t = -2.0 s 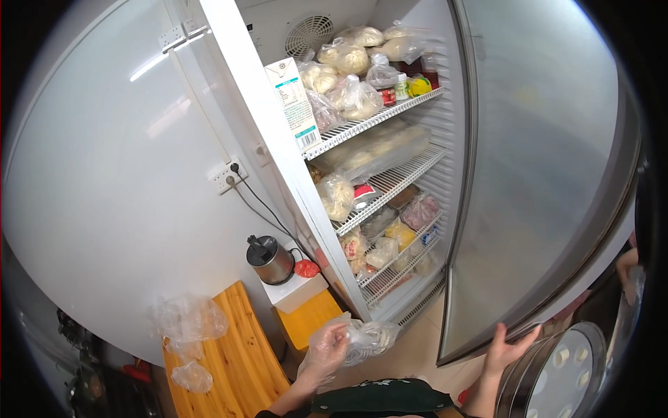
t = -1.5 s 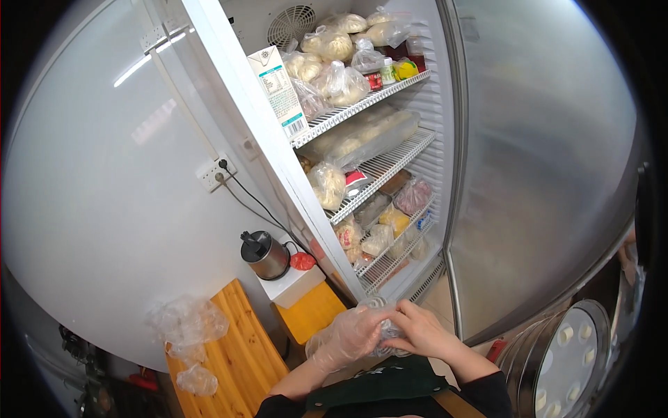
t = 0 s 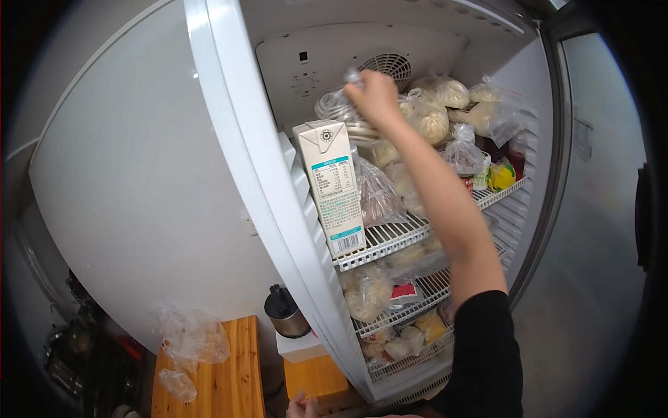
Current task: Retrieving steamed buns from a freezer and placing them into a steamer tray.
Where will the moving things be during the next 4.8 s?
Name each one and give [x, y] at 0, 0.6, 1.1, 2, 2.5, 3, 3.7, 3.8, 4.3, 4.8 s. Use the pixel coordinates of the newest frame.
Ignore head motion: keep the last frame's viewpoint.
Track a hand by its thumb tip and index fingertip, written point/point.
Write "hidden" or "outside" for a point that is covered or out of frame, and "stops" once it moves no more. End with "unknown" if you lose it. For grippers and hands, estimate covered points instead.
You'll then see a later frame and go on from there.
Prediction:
glass refrigerator door: [590, 225] [590, 225] [590, 225] [590, 225] [590, 225] [590, 225] [590, 225] [590, 225] [590, 225] [461, 375]
plastic bag for pink buns: [448, 310] [448, 310] [448, 310] [448, 310] [456, 306] [462, 303] [394, 402] outside outside outside
left hand: [309, 398]/[303, 395] [304, 401]/[301, 400] outside/[298, 415] outside outside outside outside outside outside outside
right hand: [350, 86]/[360, 85] [356, 114]/[362, 103] [502, 315]/[502, 313] [507, 337]/[506, 338] [458, 297]/[467, 297] [475, 293]/[472, 292] [423, 374]/[422, 379] [381, 406]/[387, 406] outside outside

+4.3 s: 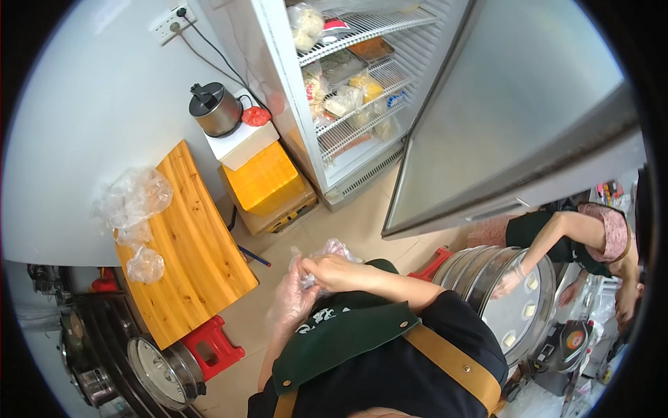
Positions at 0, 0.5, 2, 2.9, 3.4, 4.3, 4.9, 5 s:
glass refrigerator door: [511, 125] [403, 98] [287, 164] stops
plastic bag for pink buns: [332, 257] [320, 253] [222, 318] [180, 285] [171, 288] [185, 281] [182, 285] [181, 288]
left hand: [318, 285]/[303, 259] [312, 272]/[308, 264] [221, 322]/[220, 323] [184, 297]/[183, 295] [154, 298]/[151, 290] [179, 291]/[177, 292] [167, 294]/[169, 299] [160, 302]/[163, 305]
right hand: [316, 282]/[308, 268] [378, 231]/[382, 220] [245, 316]/[232, 311] [191, 287]/[184, 283] [187, 277]/[182, 275] [195, 273]/[192, 262] [193, 270]/[192, 267] [199, 270]/[196, 269]

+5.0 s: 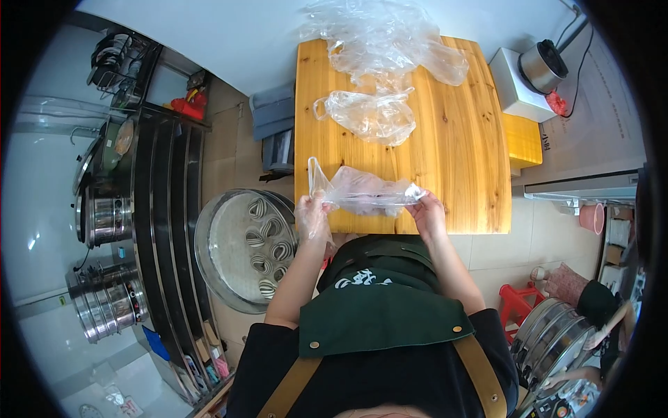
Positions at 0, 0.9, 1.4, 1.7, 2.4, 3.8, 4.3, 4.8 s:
pink swirled bun: hidden hidden hidden hidden [350, 213] [252, 237] [250, 203] [238, 208]
left hand: [321, 191]/[320, 198] [371, 196]/[373, 194] [381, 190]/[374, 183] [390, 193]/[384, 188] [357, 225]/[363, 203] [251, 235]/[250, 232] [259, 209]/[244, 201] [263, 231]/[254, 223]
right hand: [421, 193]/[415, 187] [420, 202]/[406, 199] [421, 197]/[407, 197] [423, 190]/[410, 190] [424, 190]/[418, 188] [328, 260]/[318, 247] [360, 274]/[357, 258] [373, 255]/[374, 247]

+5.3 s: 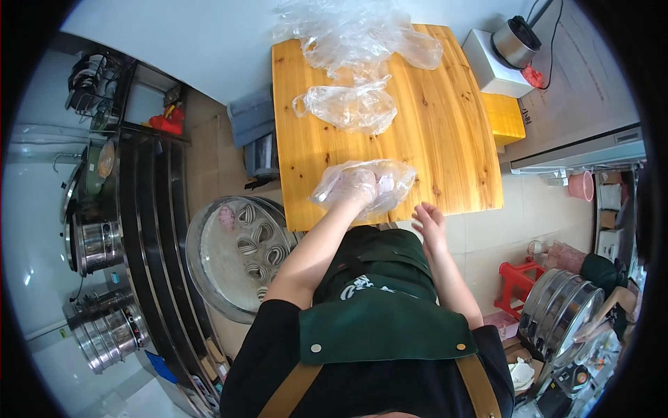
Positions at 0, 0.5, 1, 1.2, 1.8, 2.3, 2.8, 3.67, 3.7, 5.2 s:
pink swirled bun: hidden hidden [367, 187] [375, 214] [350, 219] [320, 224] [291, 242] [237, 257] [235, 257] [226, 245]
left hand: [379, 186]/[371, 180] [383, 185]/[382, 173] [370, 199]/[361, 175] [371, 228]/[368, 204] [317, 239]/[305, 221] [334, 244]/[300, 218] [313, 249]/[284, 228] [245, 259]/[237, 256] [242, 258]/[233, 255] [369, 197]/[364, 189]
right hand: [420, 206]/[423, 203] [431, 221]/[426, 222] [423, 207]/[416, 213] [407, 204]/[388, 219] [360, 230]/[357, 204] [326, 243]/[331, 215] [309, 248]/[302, 236] [332, 260]/[331, 248] [334, 262]/[333, 250] [399, 252]/[403, 250]

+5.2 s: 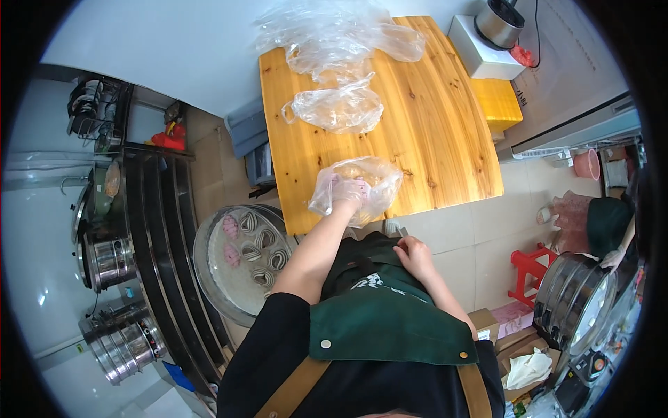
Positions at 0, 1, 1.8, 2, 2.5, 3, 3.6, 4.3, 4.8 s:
plastic bag for pink buns: [358, 189] [358, 189] [358, 189] [358, 189] [358, 189] [327, 191] [345, 195] [360, 157] [401, 149]
pink swirled bun: [357, 188] [273, 276] [245, 279] [240, 282] stops
pink swirled bun: hidden [330, 189] [330, 189] [330, 189] [330, 189] hidden hidden [337, 187] [277, 235]
round white paper liner: hidden hidden hidden hidden hidden hidden hidden [359, 188] [277, 230]
left hand: [363, 196]/[358, 189] [315, 278]/[289, 257] [263, 275]/[257, 275] [257, 279]/[253, 276] [361, 223]/[364, 214] [322, 183]/[316, 182] [353, 181]/[350, 183] [346, 207]/[347, 172] [271, 246]/[280, 221]
right hand: [397, 248]/[402, 246] [405, 231]/[407, 221] [425, 252]/[430, 247] [423, 257]/[429, 252] [410, 239]/[416, 233] [408, 240]/[413, 236] [399, 230]/[405, 225] [391, 185]/[385, 184] [430, 165]/[424, 167]

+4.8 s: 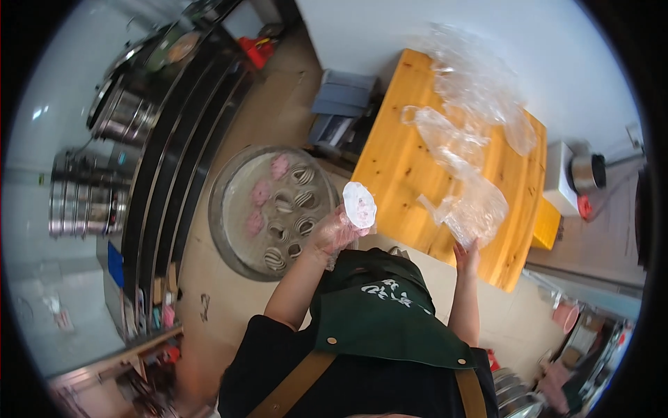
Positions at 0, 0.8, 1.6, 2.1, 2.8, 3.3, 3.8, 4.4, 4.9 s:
pink swirled bun: [353, 209] [324, 219] [364, 219] [373, 213] [369, 217] [370, 219] [367, 218] [365, 216] [359, 220]
round white paper liner: [360, 205] [328, 214] [401, 210] [388, 213] [385, 216] [382, 219] [379, 220] [376, 218] [367, 219]
left hand: [348, 216]/[364, 199] [320, 225]/[331, 211] [363, 234]/[371, 198] [378, 236]/[379, 197] [370, 237]/[376, 199] [370, 239]/[379, 208] [361, 237]/[378, 209] [362, 236]/[378, 219] [357, 222]/[367, 206]
right hand: [479, 237]/[471, 235] [361, 241]/[366, 223] [416, 214]/[407, 210] [381, 235]/[384, 216] [381, 238]/[382, 218] [372, 245]/[376, 223] [360, 258]/[378, 222] [359, 256]/[376, 221] [354, 262]/[366, 225]

